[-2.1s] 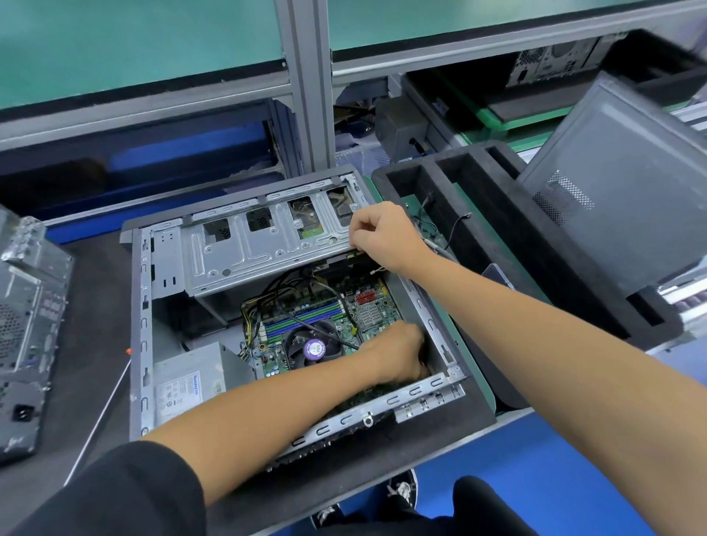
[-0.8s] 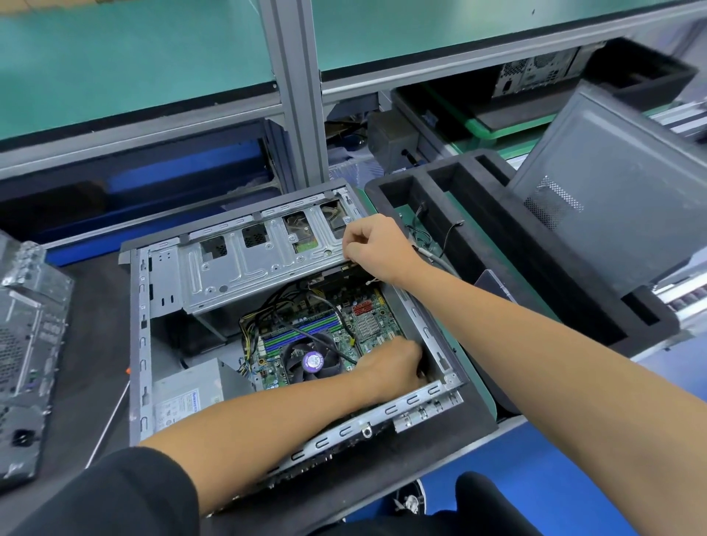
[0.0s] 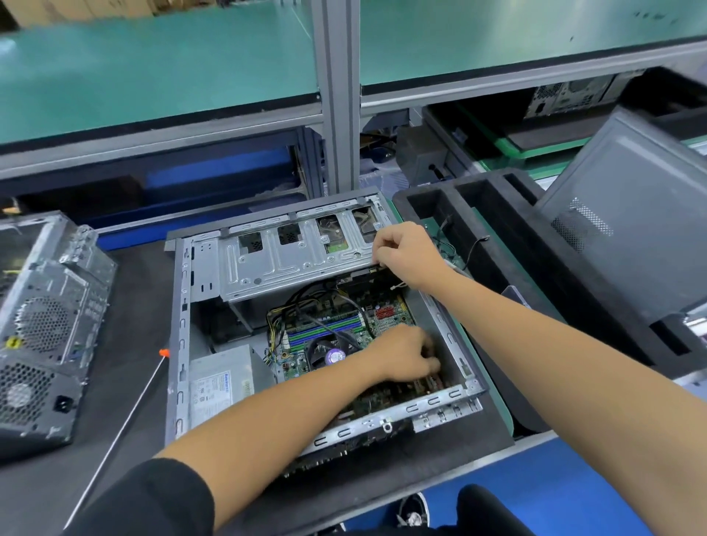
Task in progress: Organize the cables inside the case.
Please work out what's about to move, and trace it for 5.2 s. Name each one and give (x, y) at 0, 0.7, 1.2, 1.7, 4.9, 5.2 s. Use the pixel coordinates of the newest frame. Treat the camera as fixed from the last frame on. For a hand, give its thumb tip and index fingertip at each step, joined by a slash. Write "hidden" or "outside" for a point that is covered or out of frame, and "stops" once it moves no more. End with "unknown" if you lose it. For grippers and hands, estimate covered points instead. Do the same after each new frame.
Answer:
black cable with connector: (356, 346) (379, 361) stops
left hand: (434, 357)/(418, 362) (380, 303)/(379, 292) (390, 291)/(388, 283) (388, 289)/(385, 289) (400, 289)/(396, 285) (400, 288)/(398, 285)

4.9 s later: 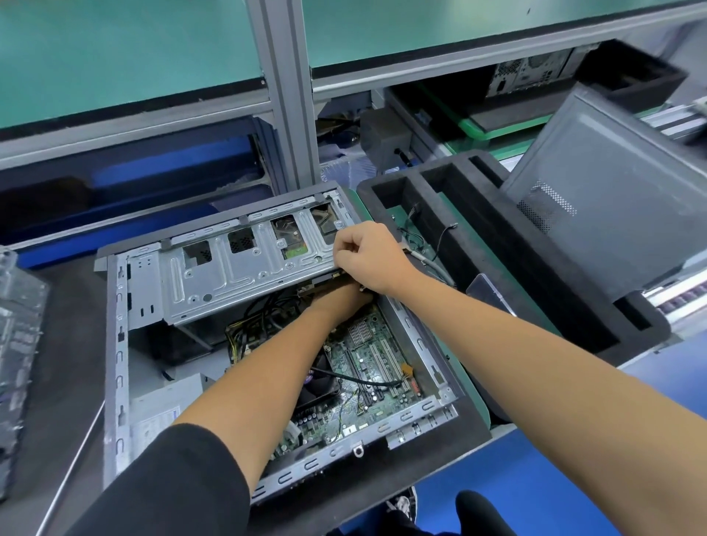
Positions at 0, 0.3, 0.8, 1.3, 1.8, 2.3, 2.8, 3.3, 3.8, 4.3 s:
left hand: (369, 291)/(366, 286) (370, 289)/(367, 285) (368, 293)/(364, 287) (366, 293)/(364, 289) (366, 301)/(364, 291) (342, 334)/(343, 320) (235, 351)/(222, 352) (216, 347)/(216, 359) (227, 328)/(233, 332) (234, 332)/(235, 335)

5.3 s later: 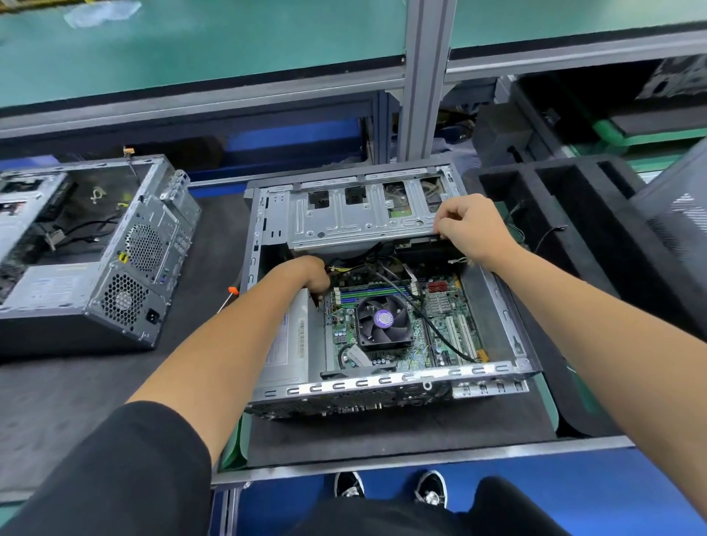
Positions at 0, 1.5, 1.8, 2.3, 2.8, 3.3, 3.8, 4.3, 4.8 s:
yellow and black power cable bundle: (338, 272) (339, 269) (340, 269) (347, 267) (348, 268) (345, 279) (331, 280) stops
left hand: (318, 283)/(310, 282) (335, 299)/(342, 292) (335, 299)/(342, 294) (334, 296)/(343, 293) (334, 300)/(342, 297) (329, 286)/(328, 279) (325, 275)/(313, 287) (266, 223)/(255, 214) (264, 224)/(258, 220)
right hand: (444, 224)/(437, 232) (442, 225)/(438, 234) (444, 225)/(438, 233) (442, 227)/(437, 235) (442, 227)/(438, 235) (442, 227)/(437, 236) (441, 224)/(439, 236) (331, 279)/(321, 271) (354, 283)/(348, 285)

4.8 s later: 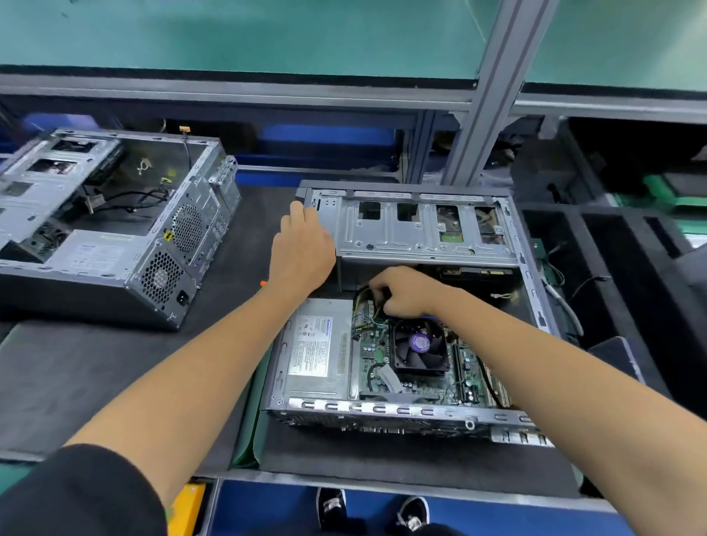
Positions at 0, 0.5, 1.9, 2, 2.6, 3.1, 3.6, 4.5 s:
right hand: (394, 302)/(389, 303) (367, 289)/(387, 291) (368, 286)/(378, 295) (367, 288)/(375, 290) (362, 293)/(372, 294) (365, 291)/(375, 294) (368, 291)/(374, 292) (376, 281)/(386, 288)

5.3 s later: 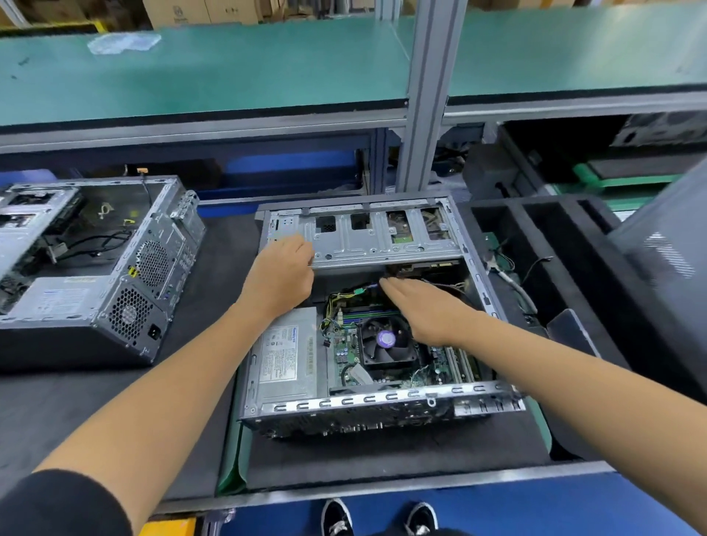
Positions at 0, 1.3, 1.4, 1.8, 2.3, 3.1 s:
black cable with connector: (444, 288) (456, 310) stops
yellow and black power cable bundle: (344, 298) (376, 289) stops
left hand: (294, 268)/(299, 267) (375, 292)/(366, 285) (374, 292)/(365, 283) (373, 292)/(374, 275) stops
right hand: (412, 315)/(383, 276) (439, 237)/(443, 231) stops

